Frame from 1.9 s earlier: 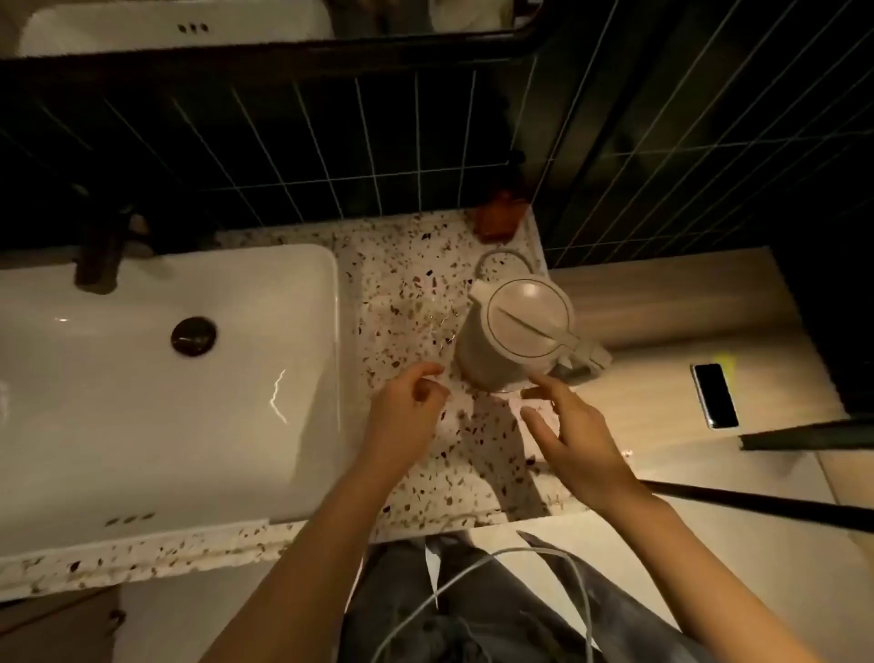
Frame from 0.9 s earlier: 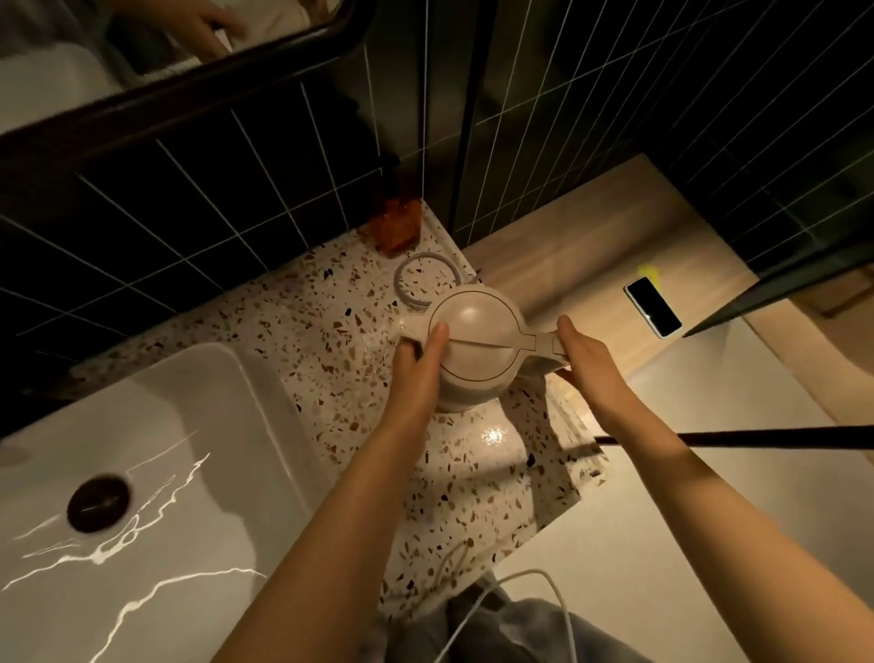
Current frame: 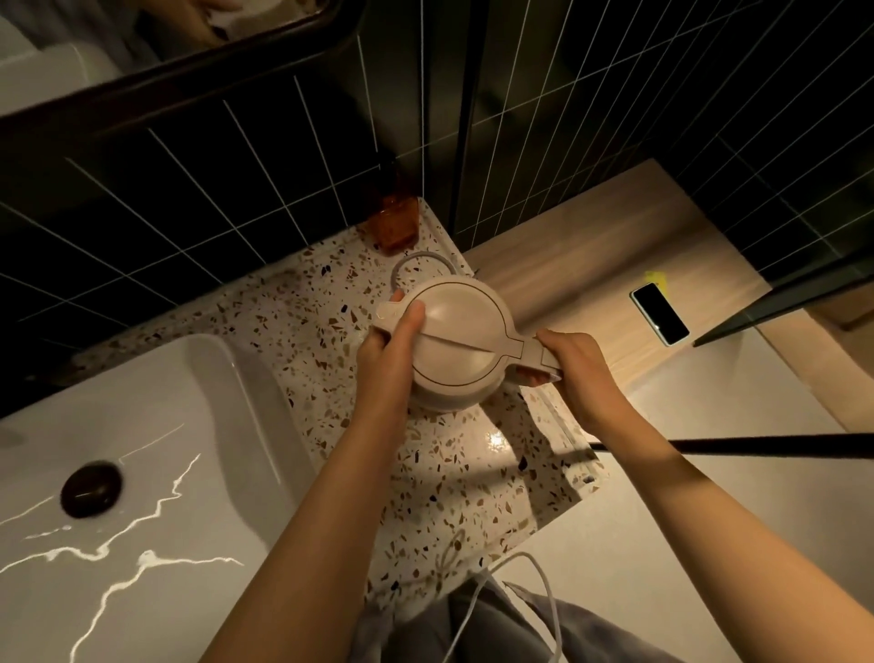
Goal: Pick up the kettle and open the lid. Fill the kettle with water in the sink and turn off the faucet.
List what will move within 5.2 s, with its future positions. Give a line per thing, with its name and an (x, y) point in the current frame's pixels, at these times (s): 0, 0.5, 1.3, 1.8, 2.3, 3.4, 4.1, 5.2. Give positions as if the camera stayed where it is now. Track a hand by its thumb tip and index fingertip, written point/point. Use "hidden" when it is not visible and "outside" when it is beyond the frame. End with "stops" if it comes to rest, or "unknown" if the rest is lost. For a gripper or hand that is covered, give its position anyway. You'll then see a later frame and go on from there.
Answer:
beige electric kettle: (455, 342) (391, 387) (178, 601) outside outside outside outside (35, 516)
left hand: (424, 303)/(410, 293) (308, 334)/(347, 328) outside outside outside outside outside outside
right hand: (532, 332)/(520, 365) (514, 401)/(496, 458) (297, 562)/(316, 619) (145, 640)/outside outside outside outside (29, 474)/(79, 494)

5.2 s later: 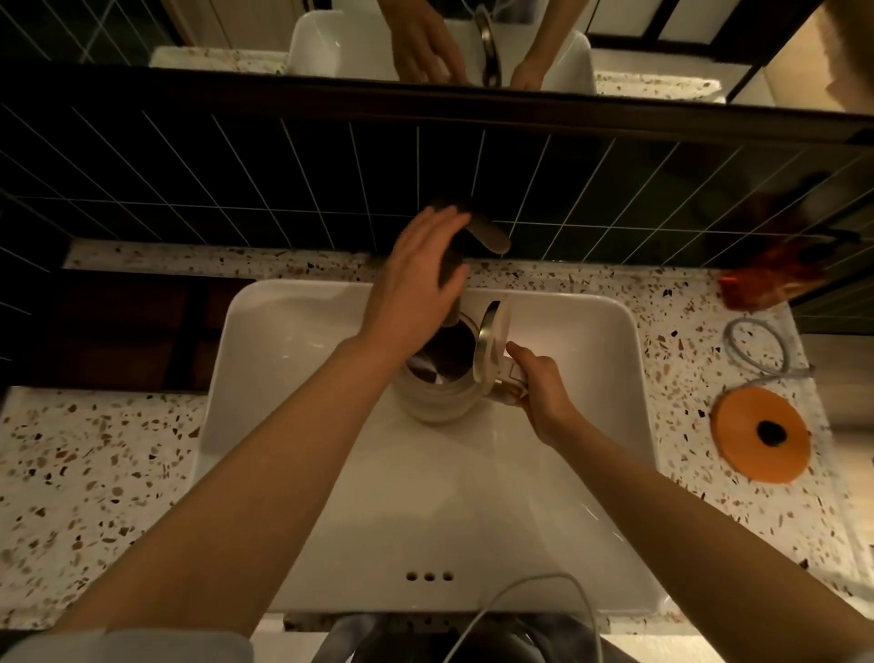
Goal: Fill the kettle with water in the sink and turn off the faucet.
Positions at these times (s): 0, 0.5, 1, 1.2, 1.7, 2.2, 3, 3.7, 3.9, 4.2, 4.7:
left hand: (463, 262)/(460, 205) (480, 266)/(490, 229) (499, 244)/(499, 193) (463, 266)/(454, 197) (399, 314)/(390, 309) (399, 313)/(410, 318) (402, 298)/(401, 311) (400, 306)/(407, 313) (400, 309)/(407, 317) (399, 307)/(407, 316) (400, 294)/(403, 307)
right hand: (506, 343)/(489, 372) (510, 341)/(496, 368) (513, 337)/(496, 362) (514, 337)/(495, 363) (516, 333)/(497, 354) (517, 335)/(498, 357) (520, 336)/(505, 356) (521, 334)/(501, 357) (520, 335)/(497, 353) (519, 329)/(498, 356) (506, 349)/(507, 338)

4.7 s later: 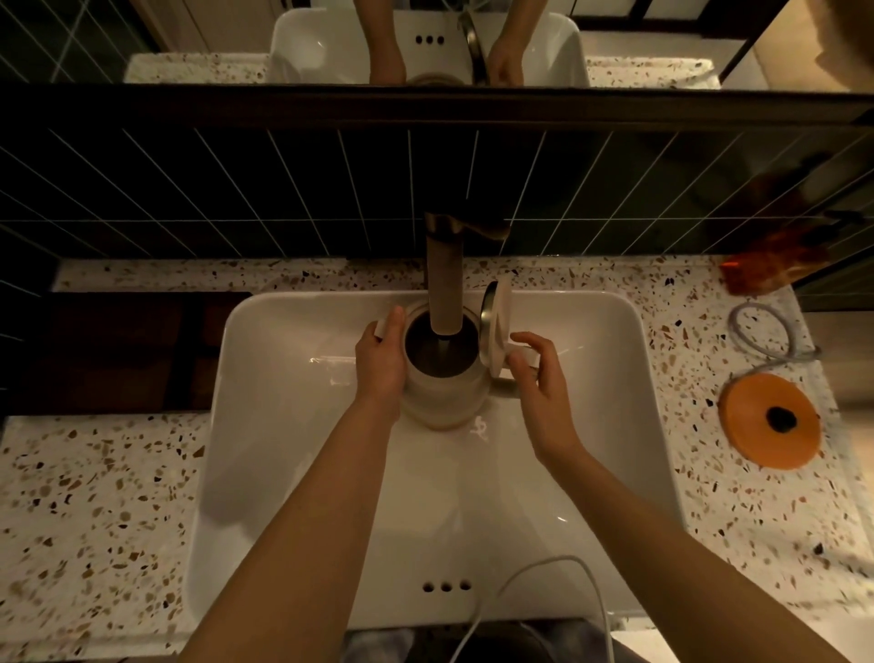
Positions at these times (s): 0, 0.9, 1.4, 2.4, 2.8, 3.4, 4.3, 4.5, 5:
left hand: (400, 303)/(403, 314) (414, 345)/(390, 313) (395, 336)/(400, 329) (388, 328)/(423, 331) (391, 328)/(420, 328) (394, 329)/(418, 330) (396, 322)/(406, 325) (403, 327)/(380, 313) (442, 248)/(426, 200)
right hand: (512, 354)/(512, 341) (522, 357)/(522, 354) (524, 356)/(523, 351) (522, 356)/(518, 357) (524, 357)/(518, 358) (522, 355)/(519, 368) stops

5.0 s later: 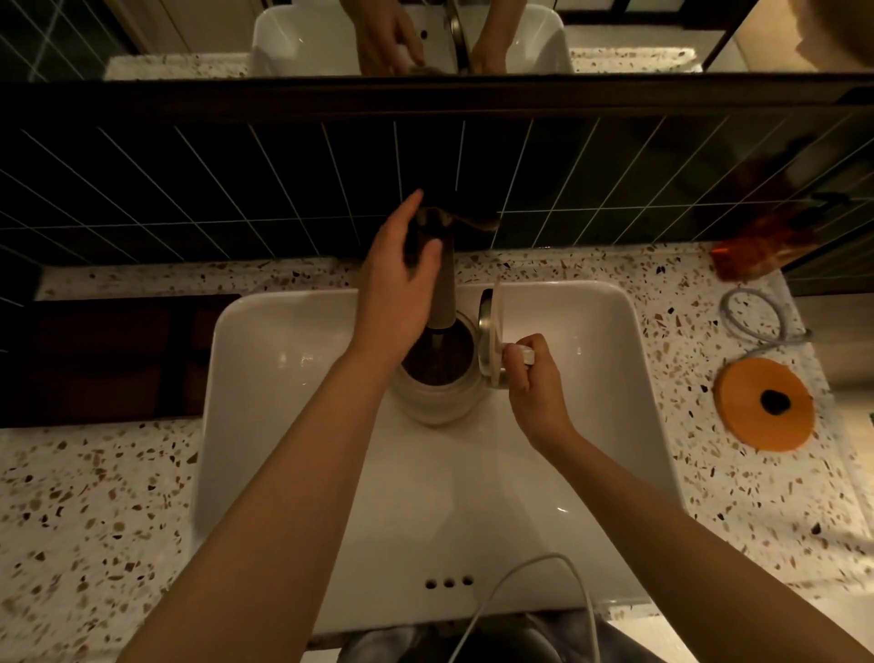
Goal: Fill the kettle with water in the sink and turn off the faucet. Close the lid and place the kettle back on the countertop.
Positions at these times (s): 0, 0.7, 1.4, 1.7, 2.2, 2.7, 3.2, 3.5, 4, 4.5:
beige electric kettle: (444, 366) (446, 367) (443, 361) (441, 361) (441, 382) (436, 416) (449, 426) (465, 425) stops
left hand: (432, 240)/(415, 192) (474, 253)/(495, 198) (369, 311)/(343, 295) (379, 325)/(398, 329) (386, 354)/(389, 350) (389, 370)/(392, 370) (416, 374)/(391, 344) (467, 402)/(463, 358) (449, 405)/(436, 369) (432, 406)/(373, 373)
right hand: (509, 346)/(508, 360) (514, 344)/(512, 359) (516, 339)/(514, 354) (505, 337)/(509, 357) (505, 367)/(509, 385) (497, 436)/(495, 445) (508, 424)/(513, 454) (522, 424)/(531, 453) (526, 428)/(542, 452) (527, 427)/(539, 453)

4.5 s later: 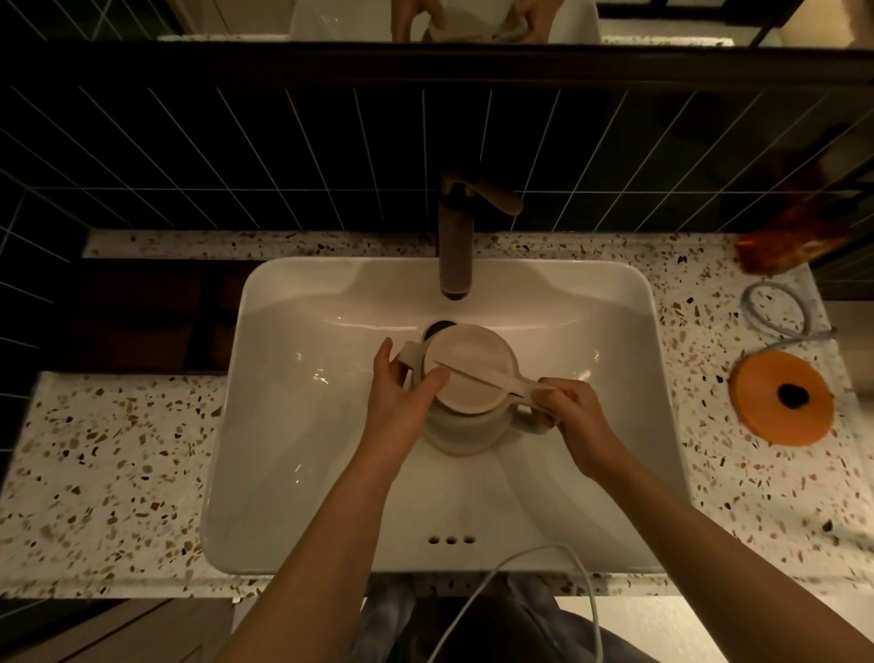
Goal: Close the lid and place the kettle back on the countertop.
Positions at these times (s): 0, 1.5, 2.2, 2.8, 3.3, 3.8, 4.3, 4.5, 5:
beige electric kettle: (470, 385) (584, 379) outside outside outside outside outside outside outside
left hand: (444, 368)/(389, 337) (544, 354)/(546, 322) outside outside outside/(867, 357) outside/(857, 358) outside/(852, 360) outside/(854, 367) outside
right hand: (535, 394)/(546, 420) (703, 393)/(690, 452) outside outside outside outside outside outside outside

